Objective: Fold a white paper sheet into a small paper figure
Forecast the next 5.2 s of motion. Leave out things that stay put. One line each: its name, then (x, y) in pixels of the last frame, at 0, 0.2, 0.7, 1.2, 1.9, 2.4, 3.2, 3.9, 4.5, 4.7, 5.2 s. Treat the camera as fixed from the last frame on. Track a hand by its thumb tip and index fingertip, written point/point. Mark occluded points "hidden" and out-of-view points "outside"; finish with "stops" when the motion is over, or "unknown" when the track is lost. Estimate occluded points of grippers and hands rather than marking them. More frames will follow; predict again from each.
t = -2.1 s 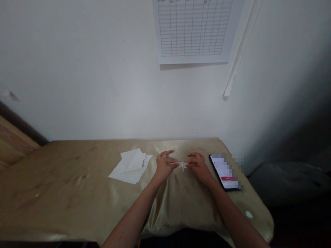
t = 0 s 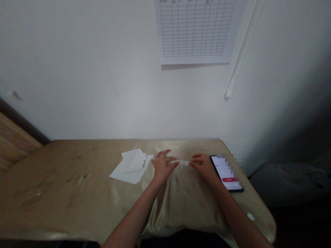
small white origami figure: (183, 163) (191, 152) (211, 145) stops
small white square paper sheet: (133, 160) (133, 160) (133, 160) (133, 160) (133, 160) (133, 160) (136, 158) (174, 163) (180, 167) stops
left hand: (177, 162)/(176, 160) (177, 164)/(177, 160) (175, 165)/(175, 161) (174, 165)/(175, 161) (174, 165)/(175, 159) (166, 160)/(165, 153) (144, 156)/(145, 156) (172, 166)/(177, 162) (176, 170)/(180, 165) (178, 175)/(182, 166) (180, 177)/(180, 171)
right hand: (190, 163)/(190, 163) (199, 153)/(199, 154) (216, 146)/(218, 149) (217, 148)/(220, 149) (195, 154)/(194, 153) (190, 162)/(188, 159) (190, 162)/(189, 161) (190, 161)/(187, 159) (187, 167)/(182, 162) (189, 166)/(183, 161) (189, 165)/(186, 165)

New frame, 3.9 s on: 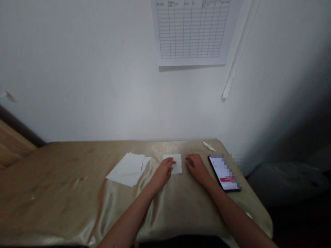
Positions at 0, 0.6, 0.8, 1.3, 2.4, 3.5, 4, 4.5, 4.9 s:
small white square paper sheet: (173, 164) (178, 168) stops
left hand: (170, 168)/(176, 163) (174, 171)/(179, 166) (177, 176)/(180, 167) (178, 178)/(178, 172) (174, 171)/(174, 174) (174, 171)/(176, 169) stops
right hand: (188, 162)/(185, 160) (185, 168)/(181, 163) (187, 167)/(182, 162) (188, 166)/(184, 166) (188, 169)/(185, 167) (187, 164)/(188, 166) (187, 164)/(187, 165) (188, 163)/(187, 160) (187, 166)/(188, 167)

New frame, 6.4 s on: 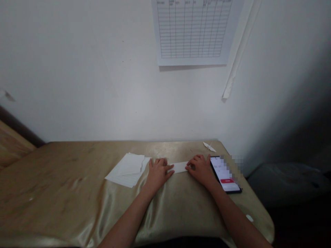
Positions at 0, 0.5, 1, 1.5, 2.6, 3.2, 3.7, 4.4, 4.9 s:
left hand: (173, 172)/(173, 166) (173, 171)/(174, 166) (174, 171)/(173, 166) (179, 171)/(173, 166) (171, 172)/(173, 165) (174, 173)/(173, 166) (180, 172)/(174, 165) (176, 172)/(173, 165) (171, 174)/(172, 165)
right hand: (187, 166)/(188, 166) (187, 166)/(188, 167) (187, 166)/(188, 166) (183, 169)/(186, 164) (191, 170)/(188, 165) (190, 170)/(188, 165) (183, 171)/(187, 164) (187, 171)/(188, 163) (192, 171)/(189, 163)

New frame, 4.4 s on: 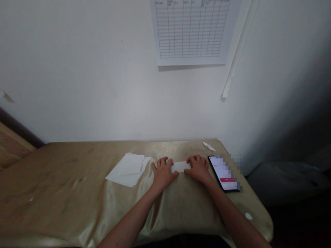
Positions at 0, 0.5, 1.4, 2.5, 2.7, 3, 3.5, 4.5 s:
right hand: (187, 171)/(188, 163) (192, 170)/(189, 163) (184, 170)/(188, 162) (192, 170)/(188, 161) (194, 170)/(188, 161) (194, 169)/(188, 162) (190, 168)/(188, 159) (189, 166)/(188, 164)

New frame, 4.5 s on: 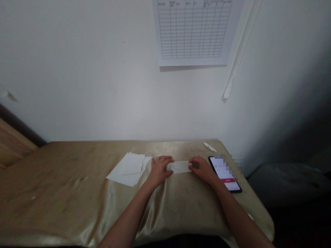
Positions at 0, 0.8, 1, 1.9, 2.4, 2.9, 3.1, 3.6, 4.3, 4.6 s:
small white square paper sheet: (180, 167) (182, 174) (181, 173) (180, 172) (179, 167) (181, 166) stops
left hand: (171, 171)/(174, 162) (174, 176)/(178, 169) (175, 176)/(176, 168) (179, 185)/(179, 172) (181, 177)/(177, 174) (175, 169)/(176, 158) (175, 169)/(178, 163) (176, 171)/(178, 168) (176, 169)/(178, 165) (176, 168)/(178, 164)
right hand: (190, 166)/(189, 164) (187, 176)/(185, 171) (187, 175)/(183, 169) (187, 177)/(182, 169) (186, 175)/(186, 175) (189, 165)/(190, 166) (188, 164)/(190, 166) (188, 166)/(189, 169) (187, 166)/(187, 165) (187, 165)/(187, 164)

